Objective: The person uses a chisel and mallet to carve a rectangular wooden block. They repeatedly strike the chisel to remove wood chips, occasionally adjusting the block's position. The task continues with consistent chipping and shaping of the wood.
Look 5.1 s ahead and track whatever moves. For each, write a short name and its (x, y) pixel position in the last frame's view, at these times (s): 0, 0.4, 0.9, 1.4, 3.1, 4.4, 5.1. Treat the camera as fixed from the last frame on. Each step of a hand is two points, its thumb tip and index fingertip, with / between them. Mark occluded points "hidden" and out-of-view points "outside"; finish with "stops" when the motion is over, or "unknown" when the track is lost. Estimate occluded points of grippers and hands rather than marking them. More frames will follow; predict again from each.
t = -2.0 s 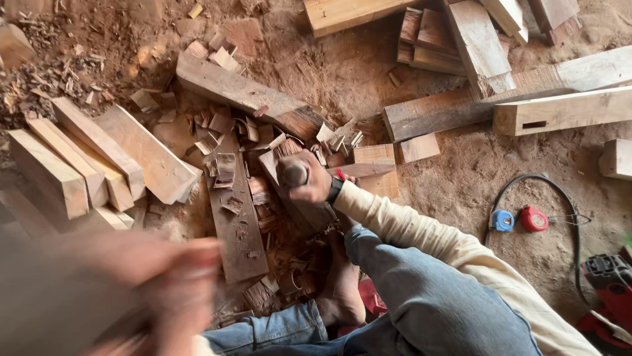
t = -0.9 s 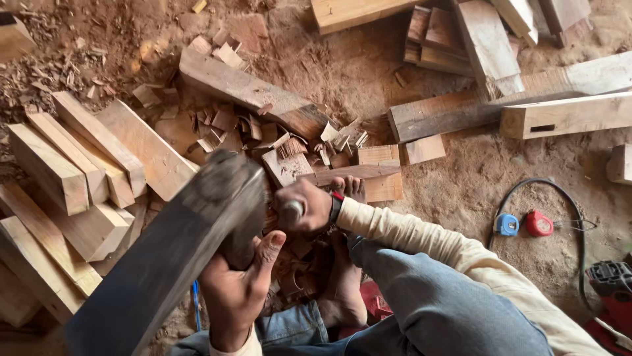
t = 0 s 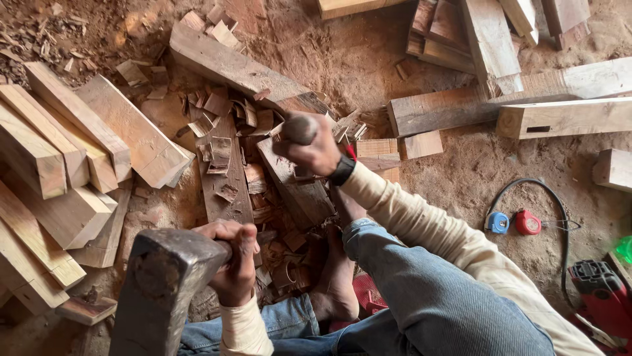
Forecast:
steel adze hammer with dark wooden handle: (188, 262) (178, 286) (255, 181) (281, 181) (270, 182) (173, 258) (180, 259)
chisel with round wooden handle: (301, 140) (296, 156) (300, 161) (304, 160) (303, 166) (304, 128) (300, 127)
left hand: (252, 227)/(238, 234) (248, 251)/(238, 254) (285, 232)/(276, 237) (294, 213)/(274, 198) (277, 197)/(259, 185) (226, 219)/(208, 233) (232, 219)/(218, 233)
right hand: (287, 150)/(288, 139) (283, 173)/(287, 159) (291, 181)/(287, 145) (298, 187)/(292, 137) (293, 179)/(294, 144) (273, 127)/(289, 123) (275, 126)/(283, 122)

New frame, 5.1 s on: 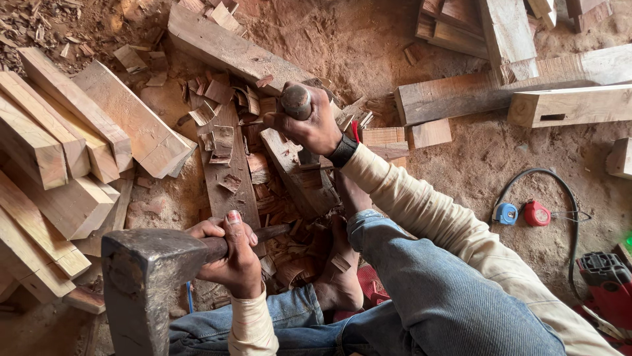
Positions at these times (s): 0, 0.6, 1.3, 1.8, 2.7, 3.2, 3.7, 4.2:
steel adze hammer with dark wooden handle: (180, 257) (184, 259) (183, 261) (268, 175) (136, 235) (7, 334) (235, 154) (254, 159)
chisel with round wooden handle: (301, 117) (302, 114) (302, 142) (311, 151) (297, 146) (298, 147) (313, 143) (305, 147)
left hand: (233, 214)/(219, 229) (235, 216)/(221, 231) (249, 225)/(232, 224) (281, 206)/(267, 196) (223, 200)/(206, 188) (227, 231)/(208, 212) (286, 211)/(275, 193) (282, 200)/(272, 194)
right hand: (274, 117)/(284, 112) (276, 117)/(282, 109) (288, 154)/(286, 132) (290, 164)/(291, 127) (291, 166)/(287, 138) (292, 165)/(284, 135) (303, 160)/(293, 138) (299, 165)/(298, 147)

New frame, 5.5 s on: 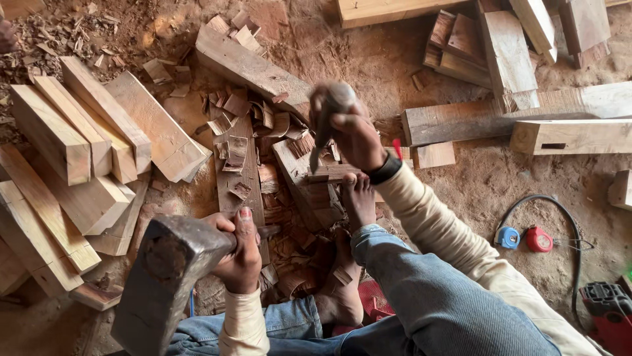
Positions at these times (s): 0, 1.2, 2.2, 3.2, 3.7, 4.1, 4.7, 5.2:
steel adze hammer with dark wooden handle: (193, 249) (188, 266) (101, 196) (57, 247) (206, 131) (286, 162) (218, 219) (220, 249)
chisel with round wooden handle: (328, 121) (326, 126) (315, 130) (317, 155) (322, 145) (326, 150) (279, 130) (322, 114)
left hand: (245, 214)/(232, 228) (239, 216)/(230, 235) (244, 193)/(235, 188) (257, 211)/(255, 212) (276, 181)/(269, 174) (301, 191)/(289, 177) (275, 185)/(265, 204) (273, 204)/(256, 217)
right hand: (337, 124)/(323, 102) (306, 123)/(312, 114) (298, 139)/(298, 131) (301, 168)/(302, 153) (301, 162)/(304, 147) (306, 164)/(299, 144) (257, 141)/(268, 134) (292, 109)/(306, 107)

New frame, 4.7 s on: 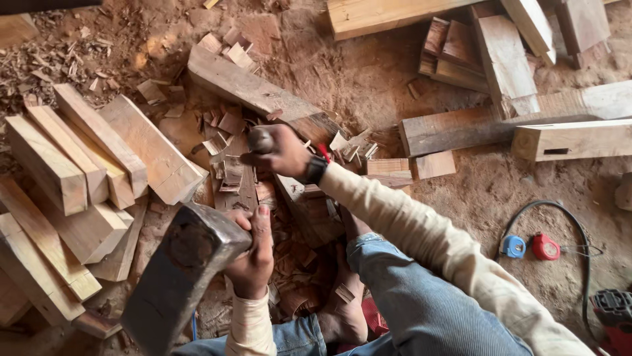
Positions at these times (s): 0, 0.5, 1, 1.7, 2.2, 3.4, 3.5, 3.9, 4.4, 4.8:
steel adze hammer with dark wooden handle: (207, 247) (211, 278) (196, 277) (196, 285) (192, 261) (281, 174) (260, 167) (164, 308) (202, 257) (198, 261)
chisel with round wooden handle: (269, 148) (309, 133) (306, 132) (307, 135) (310, 152) (320, 165) (316, 163) (259, 169) (320, 144) (309, 173)
left hand: (264, 209)/(255, 228) (263, 227)/(247, 242) (252, 230)/(234, 241) (244, 233)/(232, 250) (255, 231)/(245, 230) (299, 207)/(284, 191) (294, 211)/(278, 209) (206, 294)/(188, 296) (254, 220)/(245, 241) (249, 224)/(239, 242)
right hand: (247, 161)/(259, 153) (278, 130)/(293, 127) (279, 132)/(290, 129) (285, 136)/(291, 131) (290, 160)/(292, 149) (305, 175)/(299, 157) (305, 182)/(299, 169) (263, 177)/(258, 158) (294, 142)/(308, 139) (295, 182)/(301, 175)

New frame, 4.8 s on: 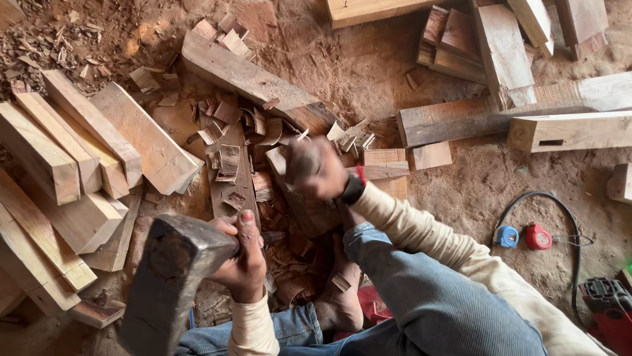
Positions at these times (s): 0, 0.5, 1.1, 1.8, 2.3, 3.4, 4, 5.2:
steel adze hammer with dark wooden handle: (197, 252) (149, 278) (259, 204) (278, 196) (296, 272) (310, 260) (310, 260) (303, 264)
chisel with round wooden handle: (306, 166) (314, 167) (317, 166) (319, 166) (264, 155) (429, 157) (406, 157) (408, 140)
small rectangular reddish wooden block: (367, 172) (367, 172) (367, 172) (367, 172) (367, 172) (361, 166) (346, 167) (367, 173)
left hand: (248, 216)/(238, 232) (259, 208)/(252, 199) (283, 199)/(275, 184) (288, 222)/(274, 211) (309, 291)/(295, 288) (301, 172)/(306, 168) (306, 179)/(303, 159) (296, 285)/(278, 272)
right hand: (292, 175)/(298, 168) (304, 183)/(307, 154) (301, 182)/(293, 158) (312, 171)/(307, 153) (263, 158)/(255, 151) (394, 150)/(402, 154) (389, 167)/(395, 151) (384, 156)/(392, 141)

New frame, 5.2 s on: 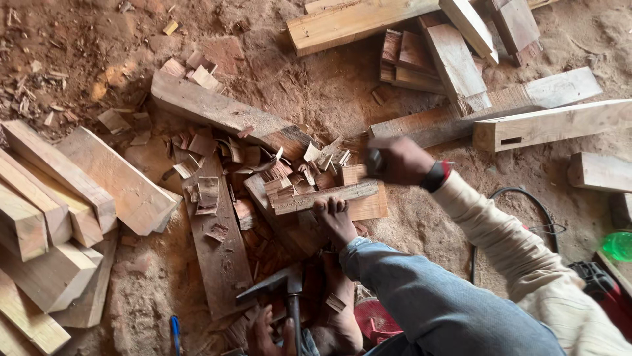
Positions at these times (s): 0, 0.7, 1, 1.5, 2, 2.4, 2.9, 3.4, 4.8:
steel adze hammer with dark wooden handle: (292, 295) (297, 301) (295, 300) (292, 301) outside (190, 245) (244, 238) (246, 247) (190, 331)
chisel with round wooden handle: (380, 161) (293, 171) (291, 173) (271, 184) (276, 195) (272, 194) (273, 205) (277, 202) (271, 208)
left hand: (288, 317)/(268, 306) (292, 301)/(310, 308) (291, 301)/(306, 306) (308, 314)/(302, 311) (235, 304)/(221, 299) (244, 266)/(245, 279) (259, 252)/(243, 248) (268, 257)/(253, 250) (264, 269)/(246, 286)
right hand: (359, 179)/(365, 163) (269, 178)/(280, 167) (267, 176)/(284, 169) (247, 201)/(257, 189) (262, 214)/(264, 199) (267, 213)/(260, 174) (266, 223)/(253, 192) (273, 218)/(266, 172) (264, 227)/(266, 215)

